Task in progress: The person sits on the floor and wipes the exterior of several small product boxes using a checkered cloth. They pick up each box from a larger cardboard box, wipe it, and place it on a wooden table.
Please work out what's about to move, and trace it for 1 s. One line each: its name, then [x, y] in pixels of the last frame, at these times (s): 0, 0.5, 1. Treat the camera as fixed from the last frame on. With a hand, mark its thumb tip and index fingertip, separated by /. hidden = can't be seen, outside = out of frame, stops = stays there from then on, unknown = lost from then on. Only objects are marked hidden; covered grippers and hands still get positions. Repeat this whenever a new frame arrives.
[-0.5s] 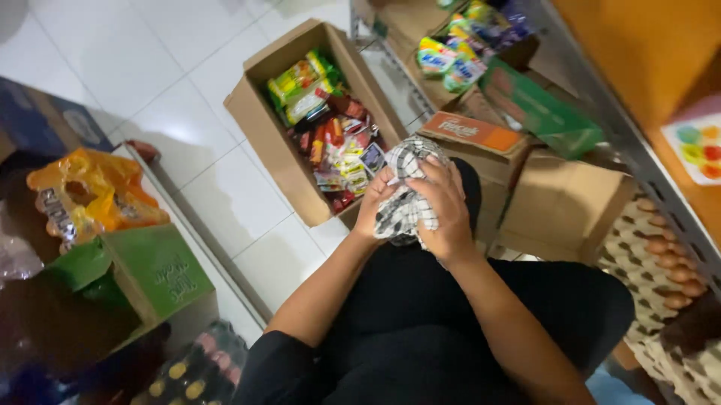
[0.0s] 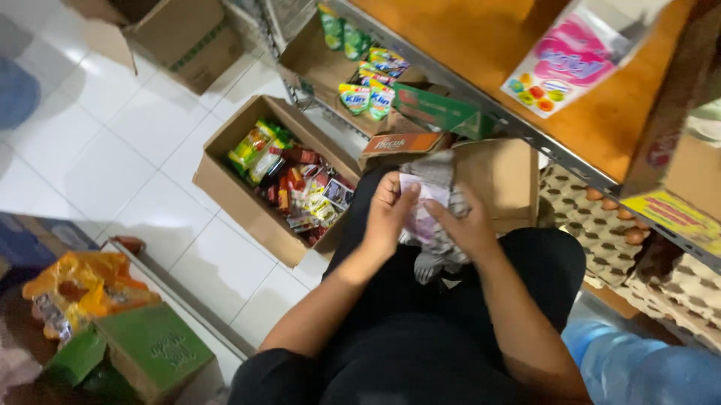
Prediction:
checkered cloth: [442, 234] [495, 195] [466, 270]
small pink and white jelly packet: [424, 207] [435, 168] [465, 203]
left hand: [412, 189]/[408, 186] [426, 175]/[459, 154] [455, 179]/[474, 169]
right hand: [435, 201]/[445, 185] [459, 238]/[459, 217] [459, 236]/[461, 216]

